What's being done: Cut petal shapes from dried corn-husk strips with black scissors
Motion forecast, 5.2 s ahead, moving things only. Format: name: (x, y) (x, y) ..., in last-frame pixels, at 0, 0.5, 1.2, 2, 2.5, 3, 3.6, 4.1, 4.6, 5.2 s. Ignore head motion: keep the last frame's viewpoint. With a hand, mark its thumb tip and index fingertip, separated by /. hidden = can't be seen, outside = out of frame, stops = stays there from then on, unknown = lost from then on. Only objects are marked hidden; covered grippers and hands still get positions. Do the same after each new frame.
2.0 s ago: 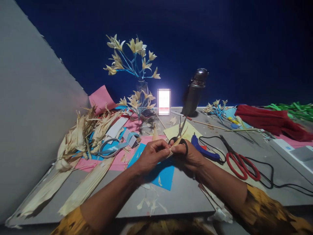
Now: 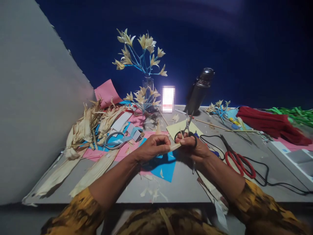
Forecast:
black scissors: (187, 130) (184, 133) (191, 128) (187, 131) (190, 129) (195, 137) (186, 150) (186, 151) (183, 137) (180, 137)
dried corn-husk strip: (175, 147) (174, 151) (176, 140) (169, 149) (171, 140) (160, 129) (160, 147) (159, 148) (162, 135) (170, 147)
left hand: (174, 148)/(168, 150) (176, 151)/(170, 153) (172, 142)/(167, 145) (175, 146)/(172, 145) (169, 144)/(163, 144) (156, 133)/(154, 136) (163, 146)/(160, 146) (163, 146)/(159, 147) (163, 137)/(160, 137) (171, 141)/(167, 143)
right hand: (181, 142)/(180, 138) (176, 148)/(176, 142) (183, 137)/(185, 137) (176, 141)/(179, 139) (179, 135)/(181, 135) (192, 148)/(191, 143) (188, 164)/(189, 161) (186, 164)/(197, 160) (179, 148)/(180, 148) (169, 148)/(172, 147)

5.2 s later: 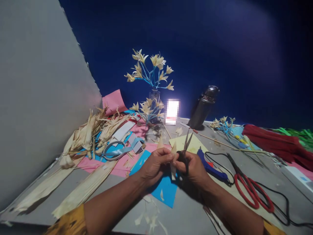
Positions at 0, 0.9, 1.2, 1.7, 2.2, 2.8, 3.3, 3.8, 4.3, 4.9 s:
black scissors: (184, 151) (185, 152) (191, 148) (188, 149) (186, 150) (189, 146) (181, 159) (181, 162) (181, 157) (182, 154)
dried corn-husk strip: (173, 162) (175, 165) (163, 163) (169, 172) (167, 170) (171, 155) (167, 151) (162, 160) (149, 198) (149, 198)
small corn-husk petal: hidden hidden hidden hidden hidden hidden hidden (160, 145) (162, 144) (173, 160)
left hand: (175, 156)/(170, 157) (178, 160)/(171, 162) (172, 154)/(170, 156) (176, 157)/(177, 164) (177, 164)/(172, 165) (175, 158)/(170, 162) (171, 155)/(167, 158) (162, 143)/(159, 144) (163, 142)/(159, 144) (172, 160)/(170, 162)
right hand: (173, 164)/(175, 162) (173, 164)/(177, 162) (177, 157)/(180, 155) (178, 158)/(179, 158) (177, 160)/(177, 156) (179, 154)/(180, 153) (179, 172)/(185, 171) (179, 172)/(189, 173) (180, 165)/(187, 168) (173, 166)/(175, 162)

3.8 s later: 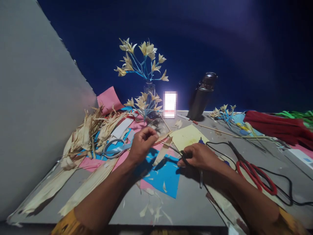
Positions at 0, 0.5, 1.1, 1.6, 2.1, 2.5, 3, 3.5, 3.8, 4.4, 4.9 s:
black scissors: (181, 154) (181, 150) (182, 146) (186, 142) (181, 144) (173, 153) (173, 155) (173, 156) (174, 156) (174, 156) (184, 143)
dried corn-husk strip: (161, 154) (151, 192) stops
small corn-husk petal: (158, 139) (160, 138) (172, 153) (173, 148) (172, 153) (164, 140) (163, 139) (163, 141) (163, 142) (164, 143) (167, 142)
left hand: (160, 137)/(158, 139) (161, 136)/(158, 138) (171, 153)/(169, 155) (172, 145)/(170, 149) (175, 149)/(173, 153) (166, 145)/(162, 147) (166, 144)/(162, 147) (165, 146)/(162, 147) (165, 146)/(161, 148) (164, 147)/(161, 148) (167, 143)/(164, 146)
right hand: (179, 164)/(190, 164) (180, 157)/(188, 160) (173, 159)/(174, 155) (176, 153)/(178, 150) (175, 153)/(175, 158) (172, 159)/(173, 169) (169, 162)/(177, 173) (169, 166)/(181, 176) (170, 167)/(181, 176) (171, 167)/(184, 178) (173, 155)/(176, 152)

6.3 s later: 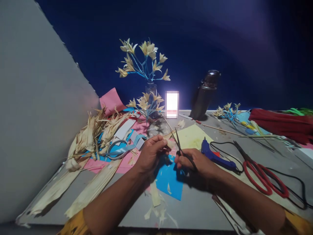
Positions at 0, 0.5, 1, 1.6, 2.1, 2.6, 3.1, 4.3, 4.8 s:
black scissors: (180, 151) (177, 157) (178, 156) (192, 141) (195, 138) (178, 154) (178, 156) (181, 150) (177, 158)
small corn-husk petal: (170, 144) (165, 140) (165, 139) (178, 154) (182, 156) (169, 139) (168, 140) (170, 144) (165, 142)
left hand: (169, 142)/(165, 144) (166, 140)/(162, 143) (165, 138)/(161, 140) (176, 152)/(174, 153) (181, 160)/(177, 160) (170, 143)/(168, 145) (170, 143)/(167, 146) (171, 146)/(167, 146) (166, 144)/(161, 144)
right hand: (175, 160)/(177, 165) (173, 170)/(186, 172) (173, 168)/(185, 175) (181, 154)/(183, 151) (183, 149)/(184, 145) (171, 160)/(178, 171) (172, 166)/(182, 176) (174, 160)/(179, 165) (173, 170)/(186, 174)

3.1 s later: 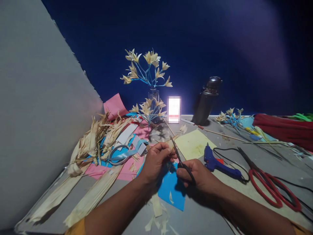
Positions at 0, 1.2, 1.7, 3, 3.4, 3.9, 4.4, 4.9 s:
black scissors: (180, 163) (184, 156) (180, 165) (180, 165) (181, 166) (188, 152) (195, 149) (198, 148)
small corn-husk petal: (170, 146) (173, 150) (167, 148) (169, 147) (168, 147) (174, 151) (172, 153) (181, 155)
left hand: (172, 149)/(170, 152) (174, 152)/(170, 152) (169, 149)/(164, 149) (170, 151)/(167, 150) (170, 151)/(166, 151) (174, 153)/(170, 153) (172, 154)/(171, 151) (180, 158)/(180, 159)
right hand: (174, 173)/(185, 184) (177, 167)/(182, 172) (176, 178)/(189, 182) (177, 178)/(190, 182) (176, 179)/(189, 188) (178, 167)/(181, 164) (182, 163)/(184, 158) (184, 158)/(186, 154)

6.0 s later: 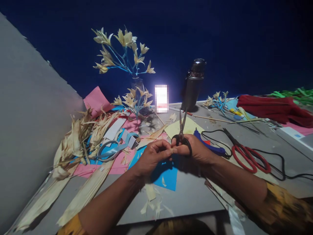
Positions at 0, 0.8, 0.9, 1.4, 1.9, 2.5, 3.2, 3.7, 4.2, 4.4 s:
black scissors: (181, 133) (187, 127) (189, 125) (200, 116) (208, 111) (198, 119) (188, 127) (185, 131) (184, 132) (188, 126)
dried corn-husk strip: (151, 191) (151, 191) (151, 191) (151, 191) (151, 191) (151, 191) (150, 187) (149, 183) (174, 158) (175, 144)
small corn-husk petal: (173, 149) (172, 149) (169, 146) (165, 128) (171, 117) hidden hidden hidden hidden hidden
left hand: (175, 152)/(170, 154) (171, 151)/(169, 152) (170, 148)/(167, 150) (165, 132)/(162, 136) (172, 108)/(171, 109) (150, 129)/(149, 133) (148, 177)/(142, 185) (152, 176)/(146, 182) (177, 155)/(173, 155) (173, 146)/(167, 148)
right hand: (172, 154)/(173, 146) (178, 143)/(178, 139) (178, 139)/(180, 136) (188, 123)/(192, 126) (195, 116)/(196, 119) (187, 126)/(188, 127) (178, 137)/(180, 136) (176, 142)/(180, 141) (175, 147)/(177, 143) (176, 139)/(179, 136)

